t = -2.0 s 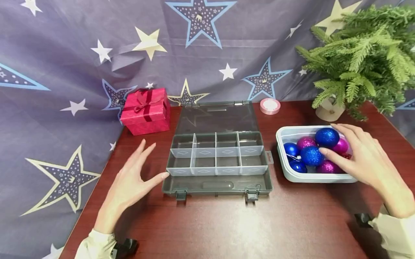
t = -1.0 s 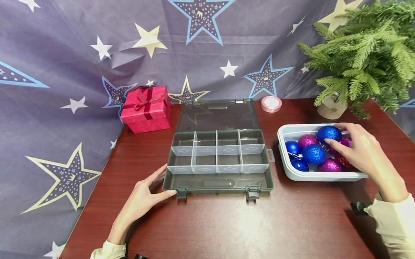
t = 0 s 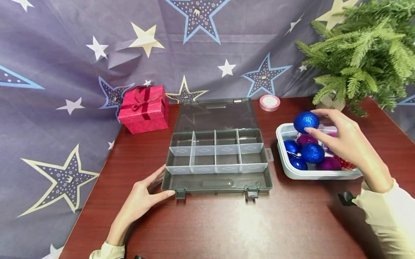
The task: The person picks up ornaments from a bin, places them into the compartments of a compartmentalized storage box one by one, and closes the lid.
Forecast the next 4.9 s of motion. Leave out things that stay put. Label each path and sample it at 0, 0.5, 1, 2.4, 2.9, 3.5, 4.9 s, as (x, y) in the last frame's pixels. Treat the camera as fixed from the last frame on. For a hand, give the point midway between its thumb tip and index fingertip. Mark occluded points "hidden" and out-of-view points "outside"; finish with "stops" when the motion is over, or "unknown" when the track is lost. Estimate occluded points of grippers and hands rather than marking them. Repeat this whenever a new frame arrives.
blue glitter ball ornament: (306, 122) (285, 122) (270, 125) (251, 139) stops
right hand: (305, 121) (284, 122) (268, 123) (255, 129) (275, 129) (299, 139) (307, 151)

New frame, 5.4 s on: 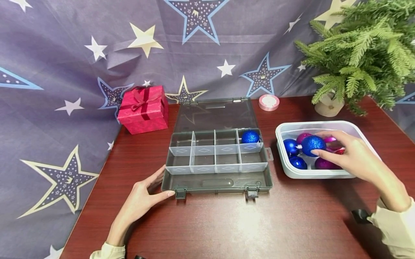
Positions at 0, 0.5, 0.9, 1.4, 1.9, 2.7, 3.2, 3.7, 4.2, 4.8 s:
blue glitter ball ornament: (314, 146) (304, 139) (292, 136) (276, 134) (264, 131) (248, 130) (239, 131) (233, 133) (225, 140) (225, 140)
right hand: (308, 145) (300, 138) (290, 135) (274, 132) (260, 129) (243, 127) (235, 128) (231, 128) (237, 128) (259, 127)

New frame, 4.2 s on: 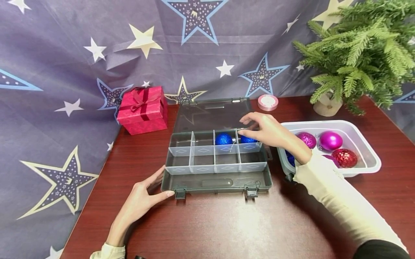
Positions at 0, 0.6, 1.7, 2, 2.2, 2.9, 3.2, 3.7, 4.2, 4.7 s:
magenta glitter ball ornament: (307, 140) (307, 140) (307, 140) (307, 140) (306, 141) (306, 141) (306, 140) (306, 137) (297, 131) (280, 127)
right hand: (236, 128) (258, 127) (305, 137) (304, 138) (303, 139) (299, 140) (301, 139) (303, 136) (294, 129) (278, 125)

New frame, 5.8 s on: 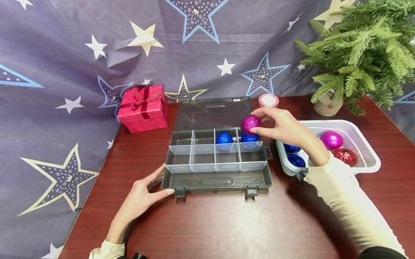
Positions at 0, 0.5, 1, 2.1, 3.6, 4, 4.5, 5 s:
magenta glitter ball ornament: (251, 125) (238, 128) (223, 128) (206, 134) (203, 139) stops
right hand: (247, 123) (234, 127) (219, 127) (203, 129) (266, 126) (289, 133) (294, 138) (290, 141)

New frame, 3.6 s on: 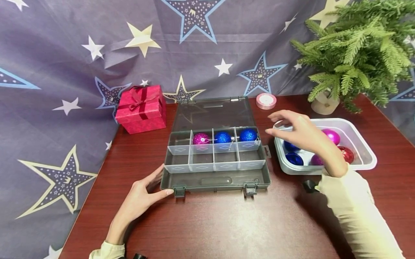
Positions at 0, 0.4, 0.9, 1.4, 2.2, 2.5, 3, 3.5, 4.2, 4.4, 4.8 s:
smooth blue ball ornament: (292, 145) (292, 145) (292, 145) (293, 142) (296, 138) (297, 134) (283, 128) (262, 125) (236, 126) (225, 127) (216, 126)
right hand: (263, 125) (286, 131) (291, 137) (287, 140) (293, 136) (294, 132) (279, 126) (259, 123) (232, 124) (221, 124) (212, 124)

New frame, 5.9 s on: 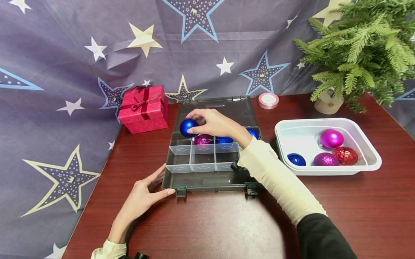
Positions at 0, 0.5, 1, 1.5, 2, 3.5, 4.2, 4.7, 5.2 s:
smooth blue ball ornament: (189, 128) (183, 129) (184, 140) stops
right hand: (185, 125) (178, 126) (185, 127) (204, 123) (235, 122) (317, 132) (325, 133) (326, 134) (321, 136)

